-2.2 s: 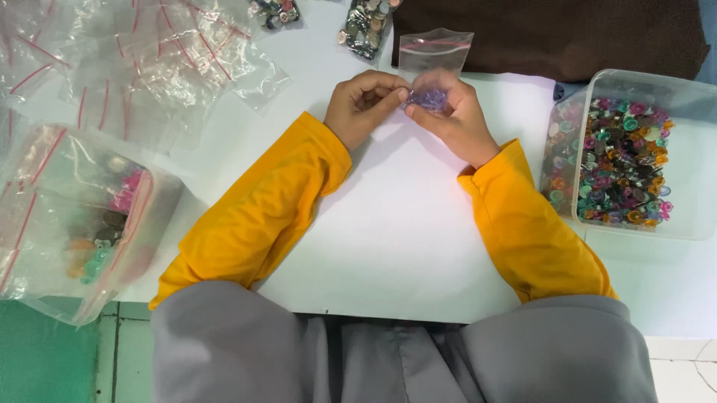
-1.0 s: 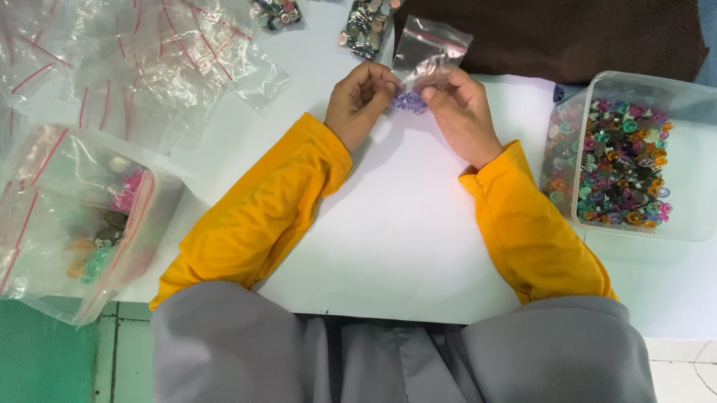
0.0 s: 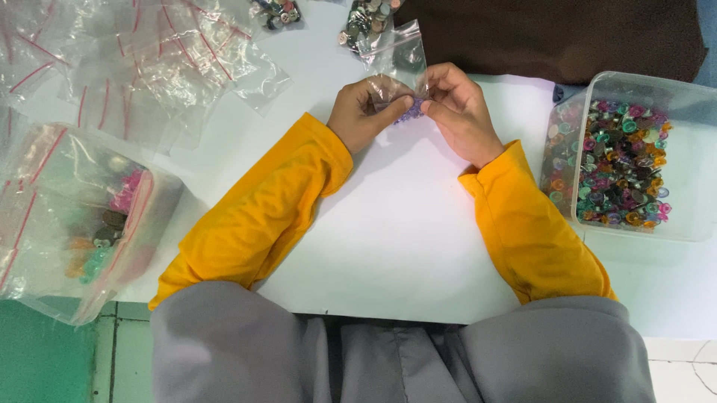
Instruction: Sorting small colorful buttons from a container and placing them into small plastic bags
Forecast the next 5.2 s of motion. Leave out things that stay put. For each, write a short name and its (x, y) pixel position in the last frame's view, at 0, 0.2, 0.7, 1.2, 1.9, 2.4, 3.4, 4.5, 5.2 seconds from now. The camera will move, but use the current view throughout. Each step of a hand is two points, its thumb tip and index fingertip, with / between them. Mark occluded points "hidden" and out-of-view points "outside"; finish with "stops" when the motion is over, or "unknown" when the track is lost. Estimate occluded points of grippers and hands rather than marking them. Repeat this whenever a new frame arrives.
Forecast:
small zip bag of purple buttons: (399, 72) (396, 68) (395, 71) (398, 70) (407, 87) (407, 110) (409, 119) (406, 135) (395, 143)
left hand: (409, 100)/(408, 98) (405, 94)/(402, 95) (405, 98)/(404, 98) (402, 89)/(403, 84) (399, 91)/(407, 90) (399, 87)/(399, 81) (398, 84)/(387, 99) (407, 101)/(405, 101) (394, 109)/(392, 109)
right hand: (420, 104)/(422, 84) (408, 112)/(413, 89) (407, 111)/(417, 97) (420, 95)/(422, 93) (429, 95)/(422, 90) (425, 91)/(426, 88) (429, 87)/(437, 89) (411, 102)/(414, 99) (406, 107)/(406, 99)

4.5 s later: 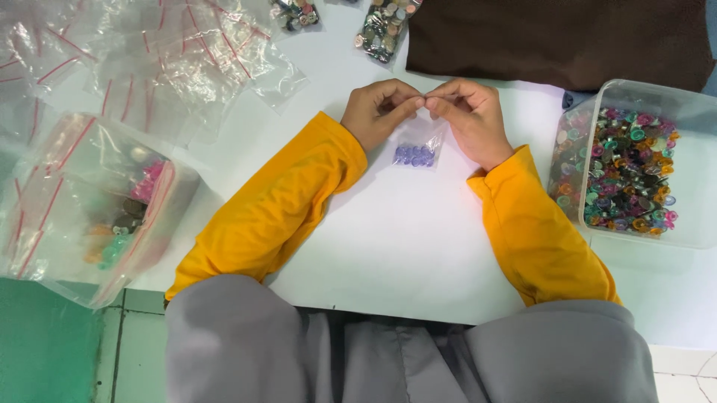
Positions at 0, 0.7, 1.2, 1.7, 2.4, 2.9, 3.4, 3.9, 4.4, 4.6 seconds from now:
small zip bag of purple buttons: (420, 134) (413, 136) (385, 163) (176, 235) (118, 198) (138, 199) (121, 203) (121, 198) (125, 199) (128, 201)
left hand: (423, 101)/(420, 101) (409, 108)/(407, 108) (361, 155)/(358, 159) (28, 304)/(18, 306) (26, 246)/(15, 248) (23, 234)/(17, 233) (21, 237)/outside (29, 240)/(20, 245) (46, 239)/(30, 236) (43, 240)/(21, 233)
right hand: (426, 102)/(430, 99) (421, 107)/(422, 99) (383, 146)/(385, 145) (107, 252)/(80, 223) (34, 215)/(36, 209) (78, 206)/(66, 208) (12, 219)/(11, 199) outside/(49, 278) (25, 296)/(117, 270) (28, 297)/(111, 270)

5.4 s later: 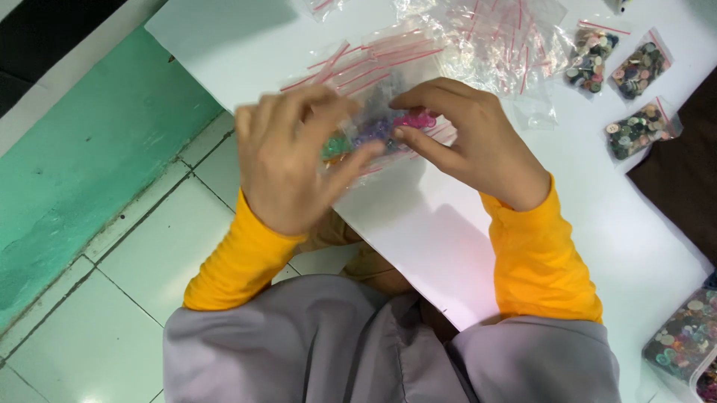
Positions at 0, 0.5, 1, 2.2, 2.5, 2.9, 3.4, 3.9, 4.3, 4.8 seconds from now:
left hand: (385, 141)/(356, 105) (466, 189)/(471, 176) (581, 236)/(589, 212) (699, 324)/outside outside outside outside (694, 324)/outside outside outside
right hand: (395, 129)/(394, 110) (494, 175)/(496, 149) (596, 242)/(615, 215) outside outside outside outside outside outside outside

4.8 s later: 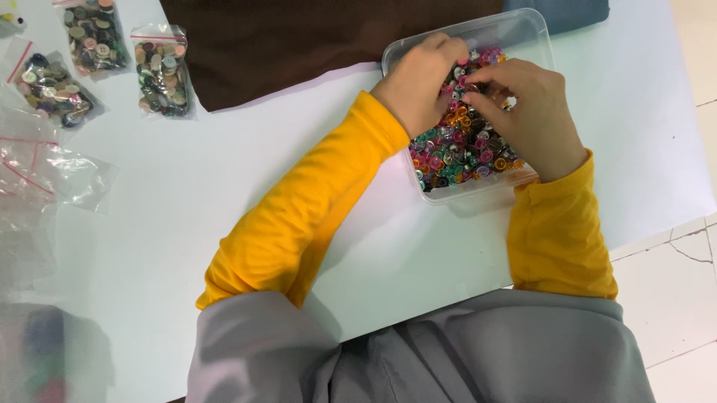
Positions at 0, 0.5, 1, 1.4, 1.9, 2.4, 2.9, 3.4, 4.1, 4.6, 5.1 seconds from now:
dark round button: hidden hidden hidden hidden hidden hidden hidden hidden hidden (404, 131) (229, 185)
left hand: (441, 93)/(465, 64) (427, 96)/(439, 96) (427, 90)/(452, 69) (430, 155)/(453, 94) (417, 93)/(449, 61) (431, 115)/(440, 92) (438, 111)/(447, 92) (454, 128)/(447, 99) (445, 111)/(449, 104) (405, 126)/(399, 124) (247, 182)/(246, 172)
right hand: (466, 95)/(468, 83) (482, 121)/(471, 89) (490, 90)/(474, 73) (459, 135)/(453, 105) (480, 93)/(468, 81) (466, 118)/(450, 103) (466, 110)/(455, 96) (472, 116)/(459, 111) (477, 123)/(464, 114) (506, 116)/(504, 116) (288, 189)/(278, 181)

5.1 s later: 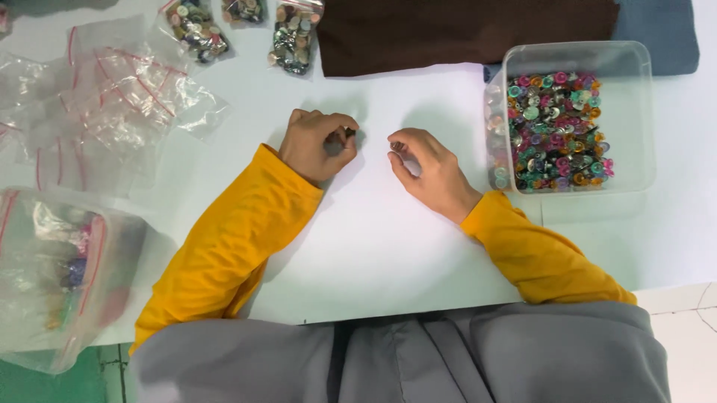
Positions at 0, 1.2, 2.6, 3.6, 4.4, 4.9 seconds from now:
dark round button: (350, 132) (378, 141) (376, 122) stops
dark round button: (397, 147) (404, 132) (414, 120) stops
left hand: (353, 138)/(356, 129) (379, 147)/(370, 149) (380, 129)/(379, 118) (499, 158)/(513, 136) (522, 141)/(527, 114) (551, 93)/(555, 87)
right hand: (393, 151)/(390, 139) (406, 139)/(405, 139) (413, 126)/(412, 117) (512, 138)/(514, 121) (548, 145)/(554, 119) (580, 111)/(577, 93)

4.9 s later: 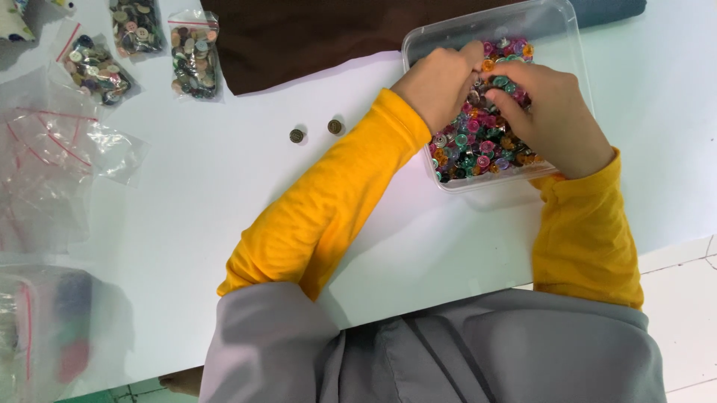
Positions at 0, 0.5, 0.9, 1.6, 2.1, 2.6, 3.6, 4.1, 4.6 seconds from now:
dark round button: hidden hidden hidden hidden hidden hidden hidden (483, 90) (245, 182)
left hand: (467, 75)/(469, 68) (460, 112)/(476, 74) (451, 115)/(467, 91) (465, 106)/(475, 77) (463, 99)/(475, 82) (455, 104)/(464, 87) (466, 98)/(468, 88) (387, 118)/(382, 116) (228, 177)/(222, 175)
right hand: (491, 94)/(486, 74) (505, 79)/(497, 58) (487, 121)/(477, 94) (487, 96)/(487, 90) (502, 85)/(497, 72) (479, 130)/(469, 114) (495, 98)/(490, 88) (480, 94)/(481, 79) (248, 185)/(233, 172)

